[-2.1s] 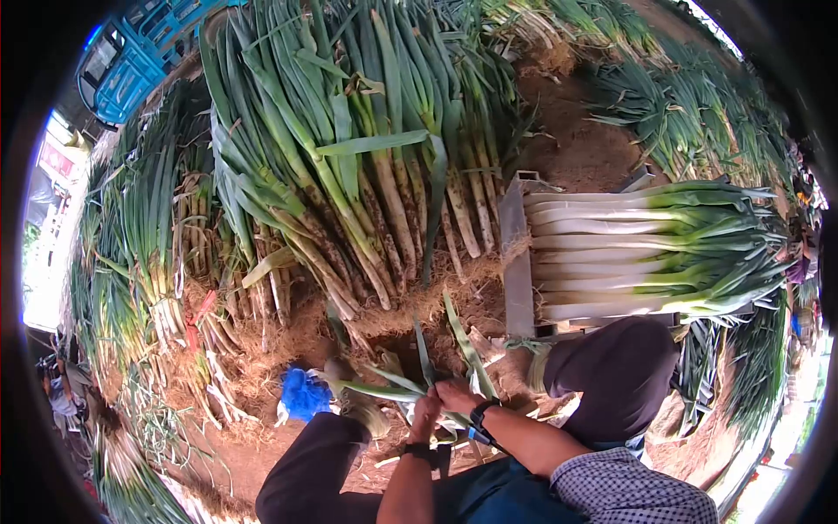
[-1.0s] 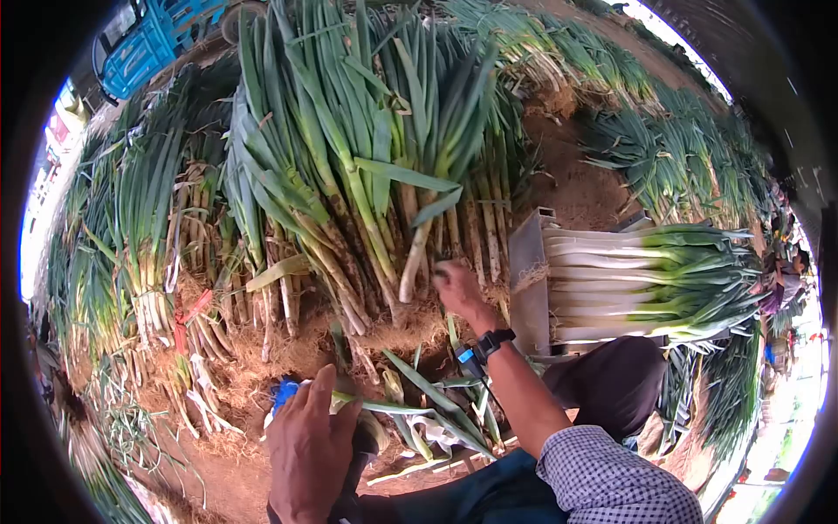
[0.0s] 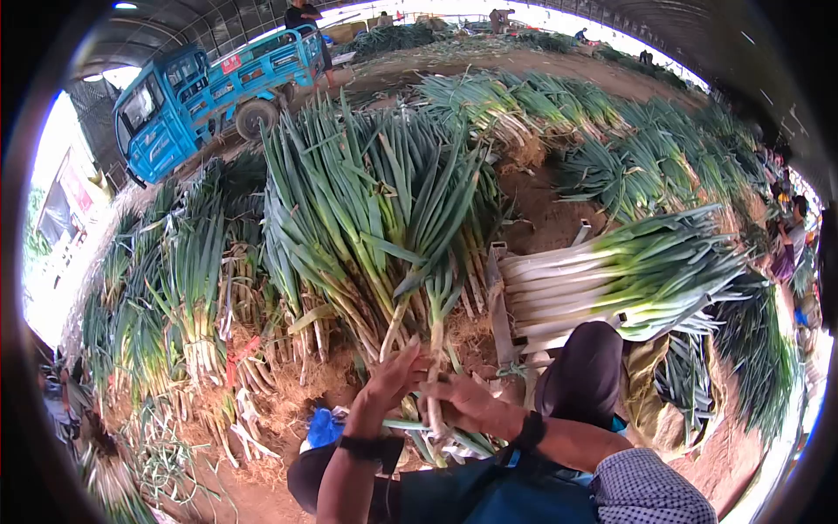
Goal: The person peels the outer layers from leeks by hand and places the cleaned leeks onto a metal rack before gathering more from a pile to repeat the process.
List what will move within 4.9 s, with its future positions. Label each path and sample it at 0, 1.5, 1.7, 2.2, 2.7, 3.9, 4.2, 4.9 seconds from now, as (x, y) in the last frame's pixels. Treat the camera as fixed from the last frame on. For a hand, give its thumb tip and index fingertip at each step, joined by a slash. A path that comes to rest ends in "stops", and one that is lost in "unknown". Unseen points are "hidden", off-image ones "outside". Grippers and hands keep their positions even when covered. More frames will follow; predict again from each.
leek with white stalk and long green leaves: (437, 327) (421, 309) (427, 302) (442, 259) (402, 285) (433, 266) (435, 264) (471, 275)
left hand: (416, 341)/(434, 358) (420, 333)/(423, 327) (402, 350)/(410, 355) (412, 410)/(405, 413) (426, 363)/(434, 368) (453, 348)/(452, 348) (444, 352)/(437, 352) (468, 308)/(461, 301)
right hand: (423, 385)/(414, 385) (421, 293)/(418, 286) (433, 290)/(424, 275) (461, 250)/(433, 232) (400, 277)/(400, 277) (419, 298)/(415, 300) (443, 287)/(440, 288) (464, 260)/(454, 263)

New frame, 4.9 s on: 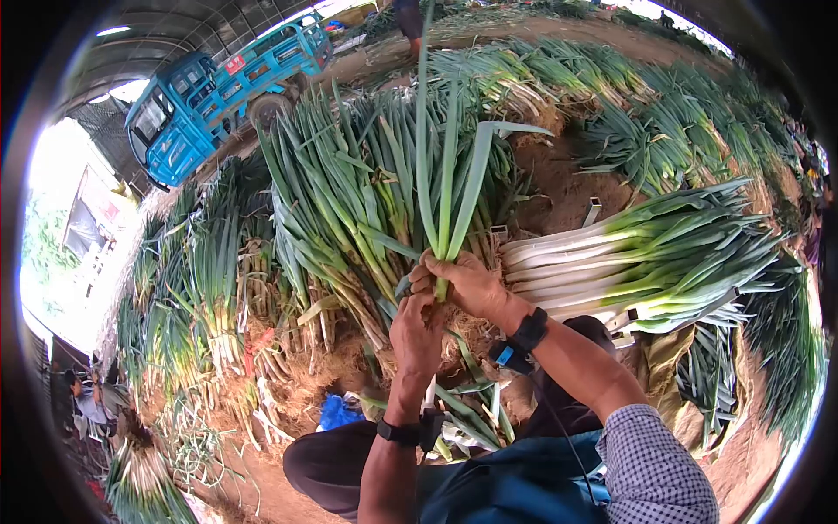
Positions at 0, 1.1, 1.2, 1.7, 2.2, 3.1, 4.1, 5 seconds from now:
leek with white stalk and long green leaves: (443, 272) (443, 256) (444, 258) (447, 258) (435, 265) (427, 276) (437, 285) (443, 290)
left hand: (443, 308)/(434, 301) (442, 318)/(438, 321) (450, 319)/(451, 322) (441, 321)/(431, 312) (434, 329)/(429, 328) (422, 340)/(420, 335) (440, 323)/(429, 314) (432, 317)/(435, 319)
right hand: (432, 258)/(423, 262) (443, 268)/(429, 265) (449, 274)/(433, 265) (445, 284)/(428, 273) (439, 291)/(441, 290) (434, 303)/(439, 295) (430, 282)/(431, 270) (435, 277)/(429, 272)

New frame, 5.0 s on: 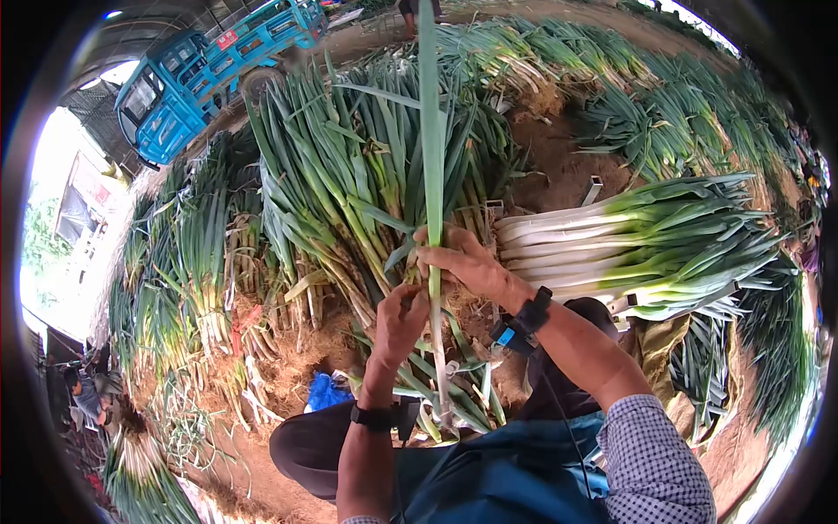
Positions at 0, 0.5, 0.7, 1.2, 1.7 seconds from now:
leek with white stalk and long green leaves: (435, 266) (428, 265) (428, 266) (439, 247) (413, 240)
left hand: (423, 295)/(426, 296) (432, 300)/(419, 297) (423, 298)/(417, 301) (416, 331)/(401, 317) (424, 306)/(424, 306)
right hand: (426, 251)/(419, 246) (425, 246)/(424, 260) (425, 245)/(424, 260) (441, 223)/(433, 224) (412, 250)/(406, 267)

